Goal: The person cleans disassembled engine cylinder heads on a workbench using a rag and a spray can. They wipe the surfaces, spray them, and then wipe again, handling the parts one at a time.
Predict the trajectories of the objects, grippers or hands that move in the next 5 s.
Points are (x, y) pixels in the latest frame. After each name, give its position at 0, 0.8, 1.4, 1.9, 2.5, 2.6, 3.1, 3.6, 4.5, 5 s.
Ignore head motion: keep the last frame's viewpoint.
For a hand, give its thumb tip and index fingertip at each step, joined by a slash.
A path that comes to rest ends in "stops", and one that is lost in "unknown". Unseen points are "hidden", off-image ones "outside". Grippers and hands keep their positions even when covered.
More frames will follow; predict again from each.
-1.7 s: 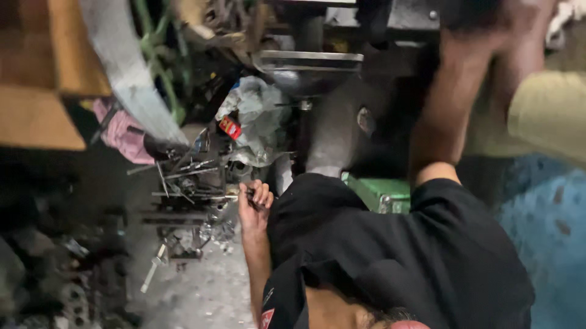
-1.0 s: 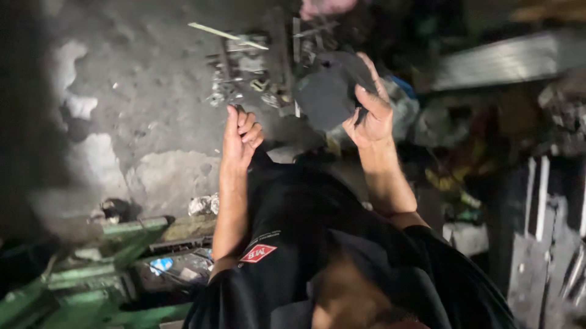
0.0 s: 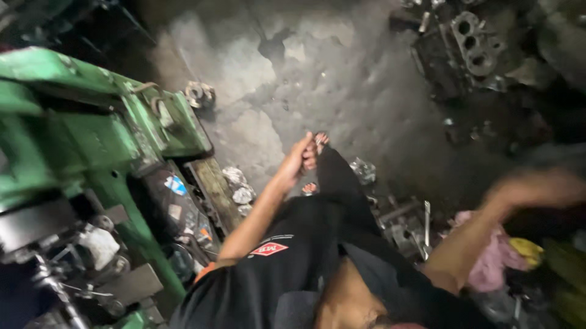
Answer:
dark grey rag: (406, 175) (420, 26) outside outside outside outside outside outside outside outside
left hand: (312, 126)/(309, 145) outside outside outside outside outside outside outside outside outside

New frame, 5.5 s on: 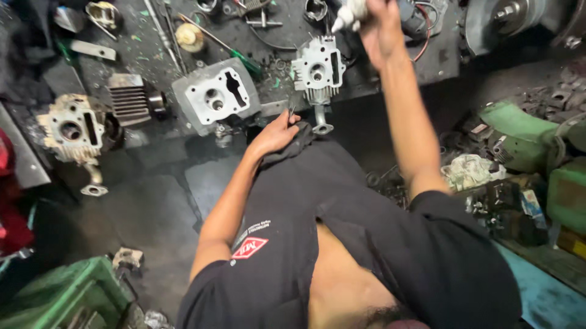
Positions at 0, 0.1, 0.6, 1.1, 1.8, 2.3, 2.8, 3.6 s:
dark grey rag: (291, 144) (300, 144) (301, 137) (301, 136) (297, 139) (302, 138) stops
white bottle with nozzle: (353, 11) (373, 25) (337, 48) (336, 51) (355, 44) (350, 46) stops
small silver cylinder head with intake pipe: (319, 69) (319, 69) (319, 69) (319, 69) (319, 69) (320, 58) stops
left hand: (300, 125)/(296, 117) (312, 123)/(310, 116) (321, 119)/(325, 109) (319, 120)/(324, 109) (321, 117)/(306, 114) (312, 110)/(295, 99) (313, 112)/(298, 102) (315, 107)/(300, 99)
right hand: outside (366, 21)/outside (314, 60)/(343, 25) (318, 65)/(343, 31) (332, 54)/(364, 22) (328, 50)/(366, 23) (327, 49)/(362, 23) (327, 55)/(360, 30)

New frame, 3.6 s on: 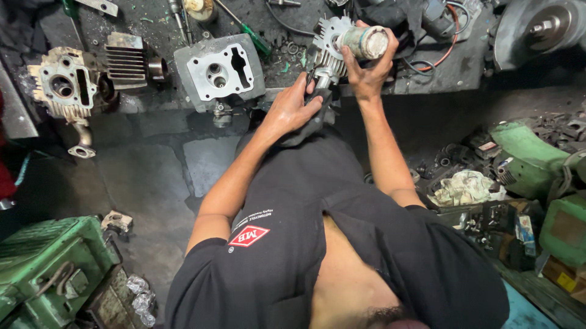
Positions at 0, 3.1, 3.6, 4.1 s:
dark grey rag: (304, 128) (266, 137) (267, 139) (262, 130)
white bottle with nozzle: (363, 42) (307, 16) hidden hidden
small silver cylinder head with intake pipe: (334, 46) (318, 63) stops
left hand: (321, 100)/(307, 89) (266, 117)/(255, 117) (267, 118)/(256, 117) (254, 112)/(241, 111)

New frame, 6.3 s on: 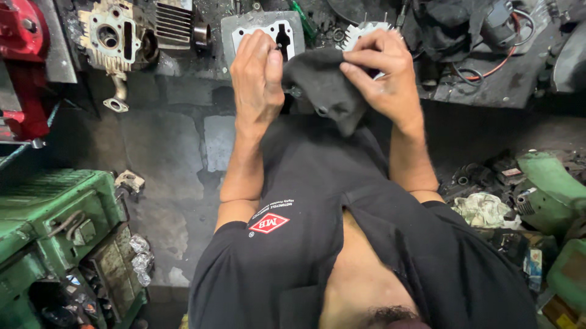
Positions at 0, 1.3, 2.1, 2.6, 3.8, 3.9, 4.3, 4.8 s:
dark grey rag: (328, 84) (306, 40) (354, 63) (338, 80) (358, 118) (357, 119) (355, 75) (376, 126)
metal engine valve: hidden (330, 68) (396, 47) (367, 88) (378, 88) (375, 86) (345, 109) (356, 131)
metal engine valve: hidden (308, 63) (249, 62) hidden (246, 61) stops
left hand: (281, 45)/(275, 54) (322, 88)/(326, 91) (249, 53)/(248, 43) (329, 110)/(310, 90) (367, 111)/(367, 115) (364, 106)/(369, 110) (347, 122)/(365, 101) (358, 137)/(368, 126)
right hand: (349, 67)/(350, 56) (338, 75)/(331, 60) (400, 48)/(387, 48) (376, 75)/(378, 78) (382, 88)/(354, 76) (376, 89)/(349, 79) (359, 115)/(353, 105) (369, 138)/(371, 131)

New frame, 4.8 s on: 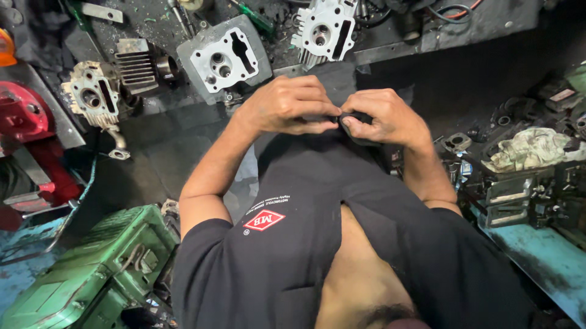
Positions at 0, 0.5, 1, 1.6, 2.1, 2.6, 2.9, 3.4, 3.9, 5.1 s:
dark grey rag: (353, 105) (404, 111) (376, 94) (351, 93) (318, 60) (306, 113) (332, 86) (302, 68) (280, 63) (293, 87)
metal engine valve: (330, 118) (309, 35) (319, 38) hidden hidden hidden hidden hidden hidden hidden
metal engine valve: (211, 80) (211, 80) (211, 80) (211, 80) (211, 80) (211, 80) (209, 79) (256, 60) (289, 60) hidden
left hand: (330, 126)/(335, 112) (305, 45)/(301, 29) (319, 50)/(312, 39) (332, 28)/outside (309, 52)/(299, 38) (280, 112)/(281, 98) (217, 83)/(202, 70) (257, 90)/(259, 80) (288, 84)/(285, 88) (273, 110)/(269, 86)
right hand: (349, 120)/(349, 113) (405, 89)/(404, 92) (394, 75)/(390, 80) (364, 68)/(358, 69) (323, 61)/(326, 37) (338, 114)/(339, 92) (363, 96)/(354, 83) (318, 40)/(291, 48) (300, 59)/(293, 56) (289, 90)/(283, 82)

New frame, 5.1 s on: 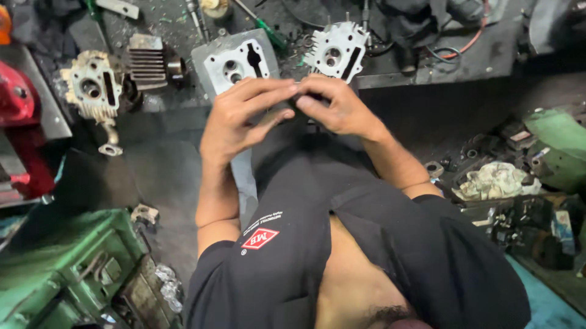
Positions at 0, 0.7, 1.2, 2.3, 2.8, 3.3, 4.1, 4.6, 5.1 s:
dark grey rag: (307, 101) (359, 50) hidden hidden hidden hidden hidden hidden hidden
small silver cylinder head with intake pipe: (338, 52) (338, 52) (338, 52) (333, 54) (335, 53) (342, 52) (360, 38) stops
metal engine valve: hidden (297, 100) (284, 96) (332, 59) hidden hidden hidden hidden hidden
left hand: (291, 120)/(293, 96) (285, 112)/(284, 91) (268, 108)/(263, 87) (323, 96)/(310, 83) (327, 84)/(311, 80) (341, 81)/(309, 36) (303, 88)/(303, 79) (287, 102)/(283, 87) (252, 104)/(244, 94)
right hand: (304, 103)/(298, 95) (330, 91)/(328, 83) (369, 70)/(363, 45) (333, 60)/(335, 50) (333, 79)/(331, 59) (371, 68)/(375, 61) (341, 60)/(363, 34) (290, 64)/(300, 34) (288, 75)/(296, 45)

